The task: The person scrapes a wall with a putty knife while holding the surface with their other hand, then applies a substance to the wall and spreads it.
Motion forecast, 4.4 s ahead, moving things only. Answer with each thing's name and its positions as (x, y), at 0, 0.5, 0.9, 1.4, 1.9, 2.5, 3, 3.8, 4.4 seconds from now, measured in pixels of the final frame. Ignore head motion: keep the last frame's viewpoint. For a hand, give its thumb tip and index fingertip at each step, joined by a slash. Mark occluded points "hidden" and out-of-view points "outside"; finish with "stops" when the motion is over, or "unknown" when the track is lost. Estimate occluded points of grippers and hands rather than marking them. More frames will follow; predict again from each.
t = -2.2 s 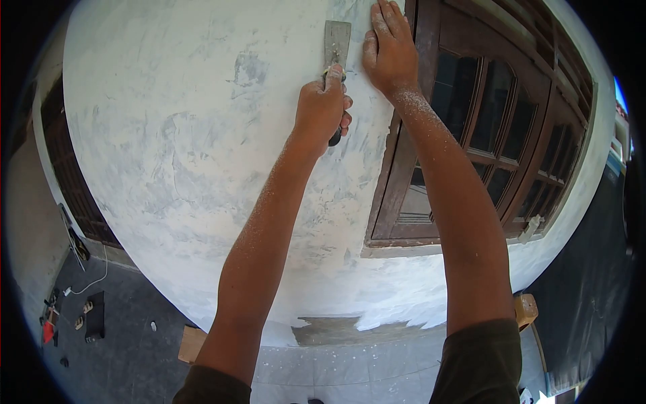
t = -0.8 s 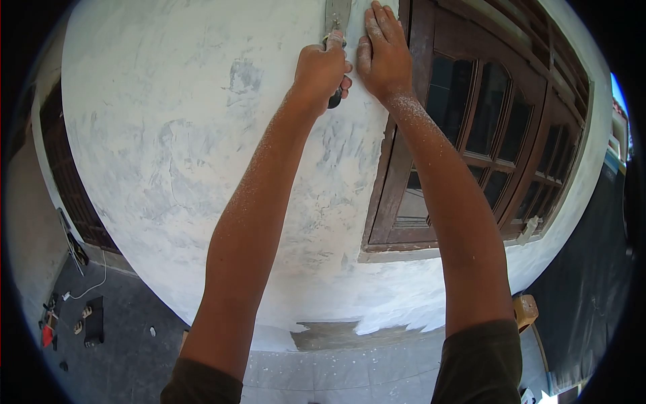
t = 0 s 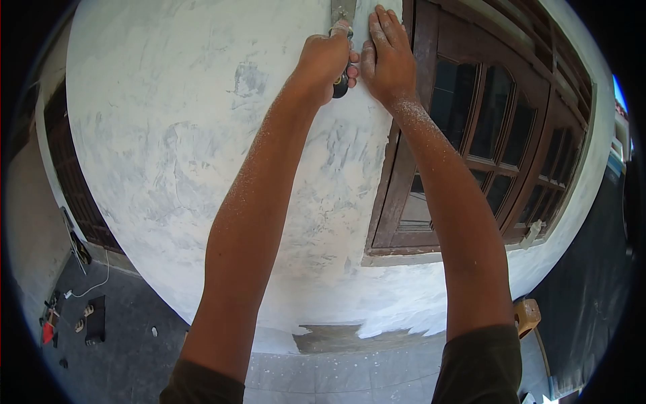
putty knife with black handle: (342, 29) (343, 50) (345, 44) (340, 75) (347, 27) (346, 68) (341, 47) (343, 29) (338, 59)
left hand: (344, 33)/(348, 57) (347, 43)/(350, 68) (350, 39)/(352, 63) (348, 60)/(351, 84) (351, 28)/(355, 50) (352, 53)/(356, 76) (348, 38)/(350, 60) (346, 28)/(351, 50) (344, 43)/(349, 66)

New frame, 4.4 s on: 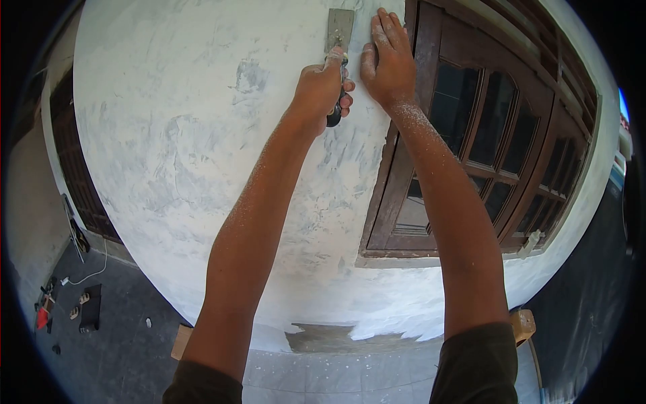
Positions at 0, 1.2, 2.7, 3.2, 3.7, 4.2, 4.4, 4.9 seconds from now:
putty knife with black handle: (337, 59) (336, 81) (340, 78) (355, 50) (358, 43) (346, 73) (349, 39) (343, 76)
left hand: (343, 43)/(348, 66) (343, 63)/(347, 88) (347, 59)/(349, 83) (357, 42)/(360, 65) (362, 36)/(365, 60) (351, 57)/(355, 85) (349, 36)/(356, 62) (349, 60)/(352, 87)

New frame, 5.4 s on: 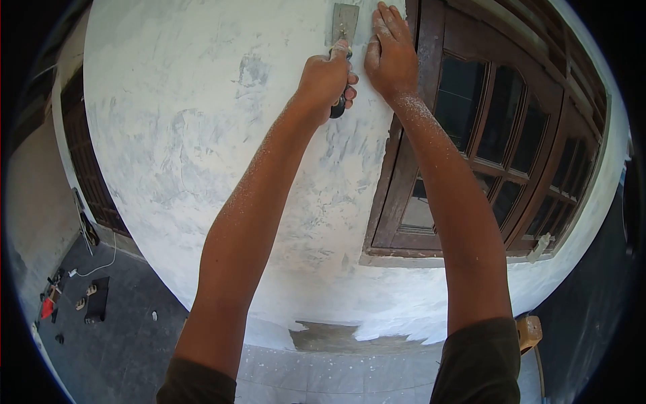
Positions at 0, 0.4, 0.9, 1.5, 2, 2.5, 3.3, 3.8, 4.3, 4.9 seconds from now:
putty knife with black handle: (341, 50) (335, 40) (299, 25) (290, 8) (290, 1) outside outside outside outside outside
left hand: (347, 41)/(350, 66) (339, 35)/(340, 61) (316, 18)/(287, 44) (294, 6)/(267, 24) outside/(264, 11) outside/(258, 10) outside/(264, 6) outside outside outside

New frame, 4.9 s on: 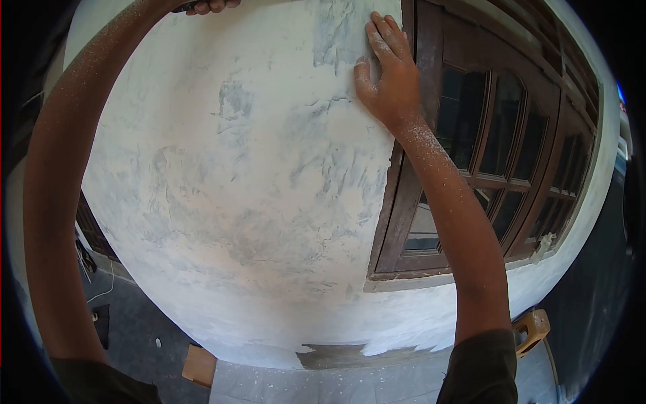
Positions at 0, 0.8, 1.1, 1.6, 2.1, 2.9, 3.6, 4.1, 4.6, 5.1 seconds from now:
putty knife with black handle: (185, 8) (259, 24) (264, 25) (270, 35) (284, 41) (284, 30) (291, 14) (289, 8) outside outside
left hand: outside/(228, 6) (274, 19)/(227, 41) (274, 22)/(227, 39) (277, 39)/(235, 55) (288, 42)/(248, 54) (306, 30)/(250, 48) (312, 13)/(254, 30) (312, 2)/(253, 20) outside/(242, 13) outside/(245, 4)

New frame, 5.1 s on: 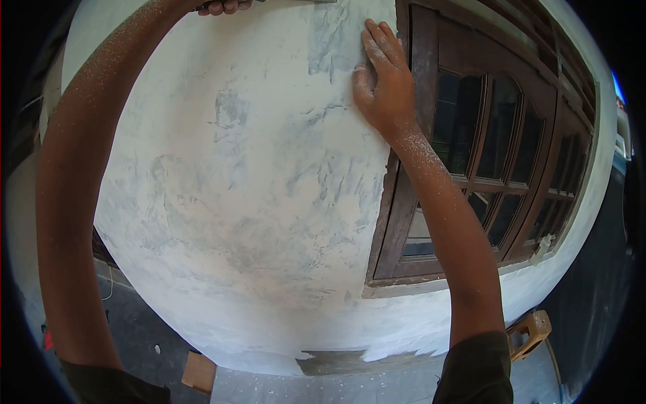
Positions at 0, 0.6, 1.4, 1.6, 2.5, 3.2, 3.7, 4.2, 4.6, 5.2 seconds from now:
putty knife with black handle: (266, 1) (282, 0) (281, 5) (266, 2) (291, 1) (278, 22) (267, 33) (248, 41) (251, 50) (276, 46)
left hand: outside/(241, 12) outside/(264, 10) outside/(253, 16) outside/(237, 14) outside/(257, 13) (297, 25)/(236, 40) (281, 38)/(223, 52) (269, 48)/(216, 57) (285, 63)/(230, 68) (290, 53)/(237, 52)

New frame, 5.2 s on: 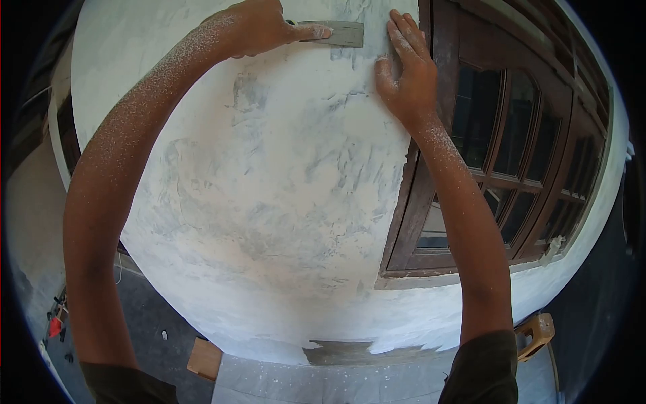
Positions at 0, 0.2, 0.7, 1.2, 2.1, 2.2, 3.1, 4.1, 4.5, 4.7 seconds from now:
putty knife with black handle: (297, 31) (278, 19) (295, 11) (265, 6) outside outside outside (351, 78) (333, 120) (334, 117)
left hand: (311, 38)/(255, 36) (308, 24)/(245, 30) (320, 12)/(256, 28) (285, 6)/(223, 23) outside/(245, 10) outside/(248, 7) outside/(271, 12) (293, 40)/(283, 30) (296, 65)/(291, 23) (299, 68)/(297, 25)

